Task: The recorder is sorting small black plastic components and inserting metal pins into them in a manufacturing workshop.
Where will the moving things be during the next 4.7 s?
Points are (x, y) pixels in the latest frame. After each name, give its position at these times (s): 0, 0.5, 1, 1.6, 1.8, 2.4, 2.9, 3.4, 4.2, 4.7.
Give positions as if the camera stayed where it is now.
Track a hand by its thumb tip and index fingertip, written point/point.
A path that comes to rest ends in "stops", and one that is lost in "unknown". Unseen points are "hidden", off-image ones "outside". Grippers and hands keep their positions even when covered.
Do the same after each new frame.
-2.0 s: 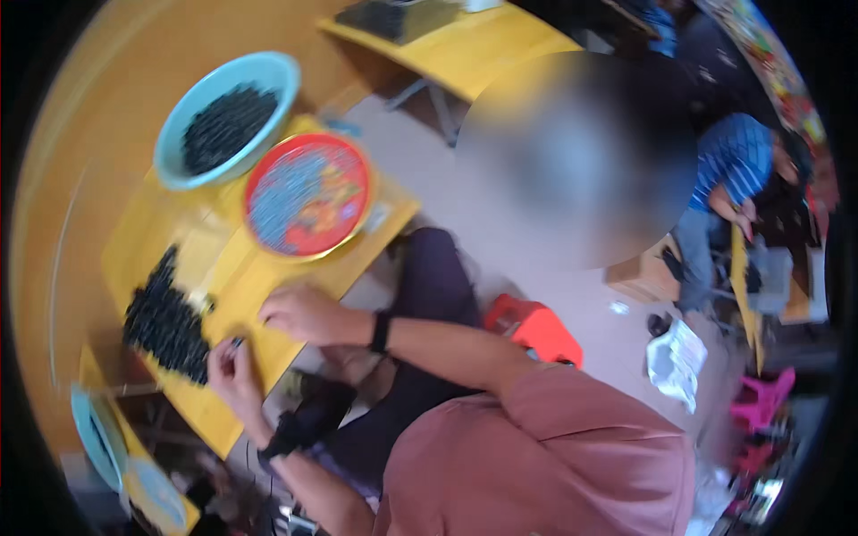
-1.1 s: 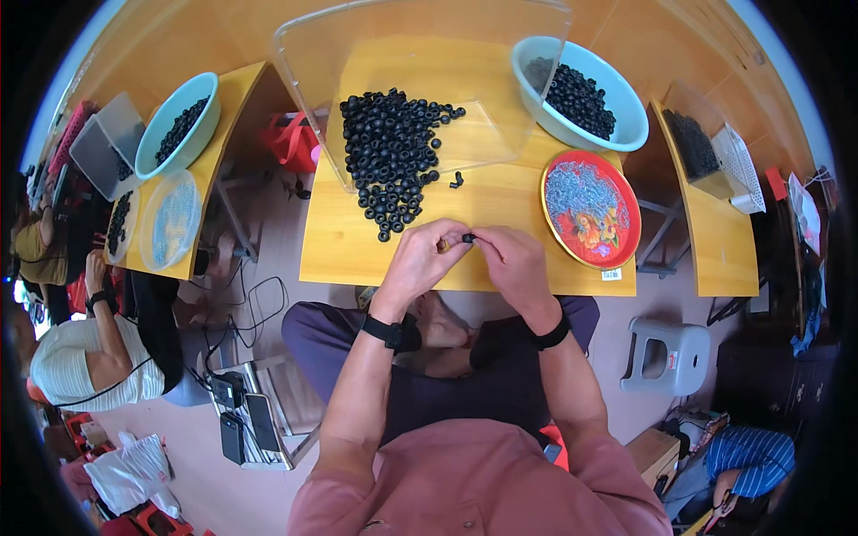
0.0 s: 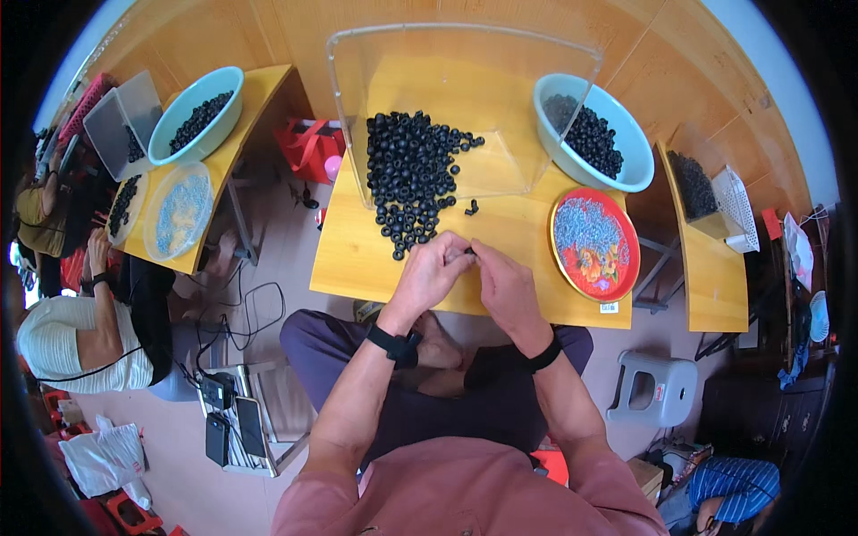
round black plastic cap: (469, 251) (473, 267) (482, 268) (481, 275) (483, 275) (485, 281) (485, 281) hidden hidden hidden
round black plastic cap: hidden hidden hidden hidden hidden hidden hidden hidden (459, 226) (461, 244)
left hand: (468, 258)/(462, 251) (480, 282)/(474, 261) (490, 278)/(480, 266) (489, 284)/(480, 276) (489, 286)/(481, 276) (493, 291)/(480, 278) (492, 293)/(482, 271) (485, 267)/(476, 264) (454, 235)/(451, 223) (464, 252)/(464, 237)
right hand: (481, 261)/(475, 241) (477, 264)/(483, 258) (483, 265)/(492, 266) (483, 271)/(489, 269) (486, 273)/(489, 271) (488, 277)/(490, 276) (491, 274)/(490, 270) (549, 184)/(545, 176) (464, 229)/(469, 222) (468, 244)/(473, 244)

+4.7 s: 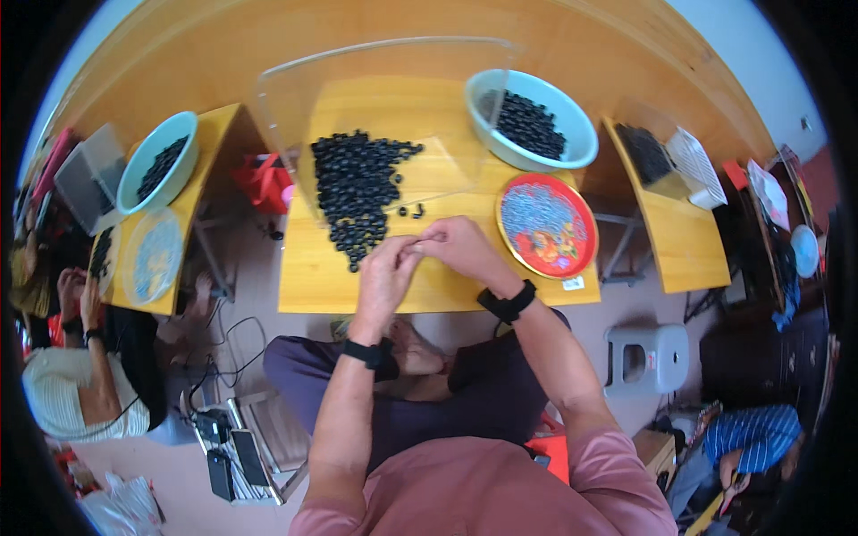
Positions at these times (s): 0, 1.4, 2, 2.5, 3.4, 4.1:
right hand: (420, 245)/(427, 245) (558, 235)/(558, 231) (540, 251)/(543, 240) (563, 242)/(563, 233) (534, 242)/(532, 240) (466, 262)/(465, 250)

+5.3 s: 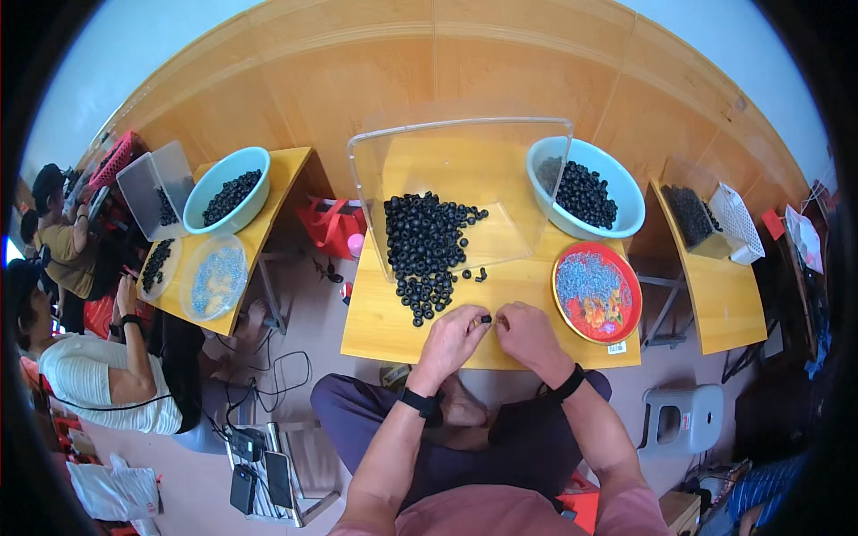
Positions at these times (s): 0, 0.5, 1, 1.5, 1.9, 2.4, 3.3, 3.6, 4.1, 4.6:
round black plastic cap: (485, 319) (484, 310) (483, 307) (475, 300) stops
small black plastic insert: (479, 279) (479, 279) (479, 279) (484, 287) (488, 293) (494, 302) (486, 305) hidden hidden hidden
left hand: (487, 322)/(484, 311) (485, 314)/(481, 303) (485, 313)/(480, 302) (477, 304)/(471, 297) (477, 308)/(474, 298) (480, 311)/(476, 299) (482, 310)/(477, 299) (483, 307)/(477, 299) (485, 309)/(478, 302) (478, 304)/(472, 300)
right hand: (501, 321)/(501, 317) (497, 310)/(493, 305) (492, 289)/(492, 285) (485, 291)/(486, 290) (492, 289)/(486, 287) (501, 301)/(493, 293) (492, 301)/(488, 297) (492, 299)/(487, 295) (494, 303)/(487, 297) (486, 304)/(477, 297)

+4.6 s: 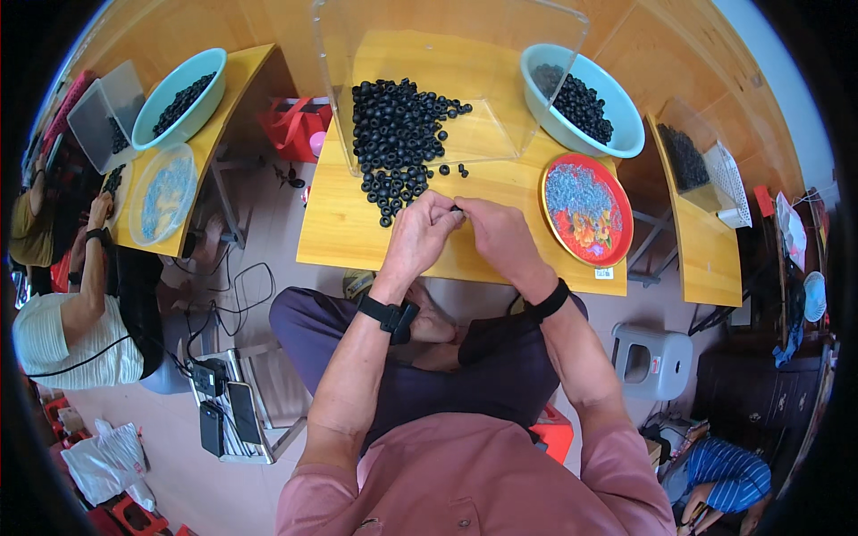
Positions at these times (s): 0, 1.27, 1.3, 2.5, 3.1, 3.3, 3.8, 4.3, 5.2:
round black plastic cap: (456, 209) (470, 246) (469, 247) hidden hidden hidden hidden hidden hidden
round black plastic cap: (444, 169) (444, 169) (444, 169) hidden (447, 211) (451, 213) (457, 220) stops
left hand: (458, 212)/(450, 208) (487, 257)/(465, 249) (487, 258)/(465, 250) (440, 202)/(440, 195) (446, 219)/(445, 205) (452, 220)/(447, 209) (461, 226)/(455, 214) stops
right hand: (467, 214)/(457, 205) (473, 246)/(476, 243) (473, 246)/(475, 244) (453, 176)/(456, 173) (453, 209)/(464, 215) (455, 211)/(459, 217) (456, 217)/(456, 219) (591, 214)/(587, 214) (604, 234)/(602, 231)

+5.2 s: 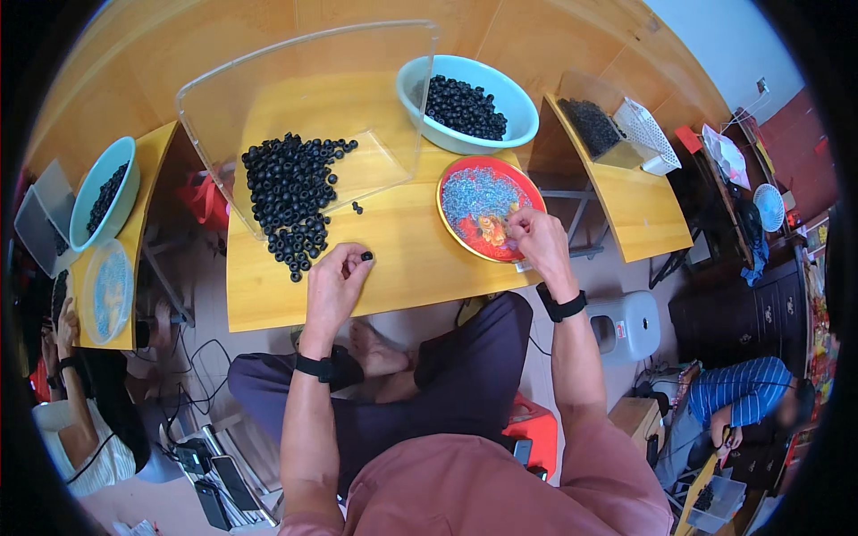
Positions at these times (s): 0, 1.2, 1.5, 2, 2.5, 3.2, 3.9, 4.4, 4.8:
small black plastic insert: (359, 210) (359, 210) (359, 210) (359, 210) (359, 210) (359, 210) (359, 210) (370, 206) (376, 238)
right hand: (518, 225)/(516, 224) (407, 259)/(406, 246) (401, 258)/(401, 248) (401, 262)/(401, 258) (387, 254)/(384, 249) (381, 251)/(378, 247) (380, 248)/(378, 246) (375, 208)/(381, 203) (385, 239)/(383, 230)

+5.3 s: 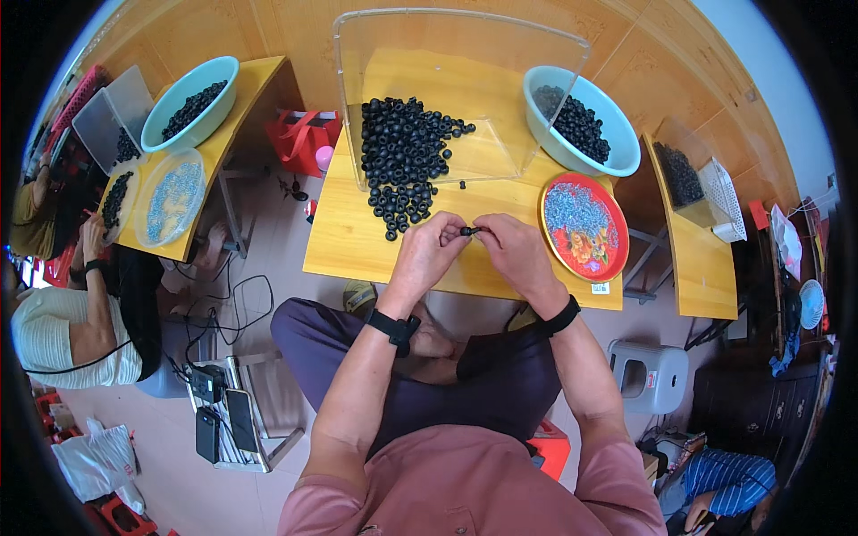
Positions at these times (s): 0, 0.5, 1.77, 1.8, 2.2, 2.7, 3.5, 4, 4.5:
round black plastic cap: hidden hidden hidden hidden hidden hidden hidden (462, 211) (456, 234)
left hand: (467, 237)/(460, 225) (470, 239)/(462, 228) (479, 259)/(468, 243) (481, 261)/(468, 245) (477, 257)/(461, 248) (477, 262)/(464, 253) (472, 255)/(457, 259) (455, 225)/(449, 210) (453, 238)/(451, 228)
right hand: (481, 232)/(479, 225) (481, 228)/(478, 225) (470, 244)/(477, 244) (470, 247)/(477, 247) (466, 245)/(471, 248) (520, 237)/(516, 237) (436, 191)/(429, 184) (461, 215)/(470, 209) (462, 229)/(462, 229)

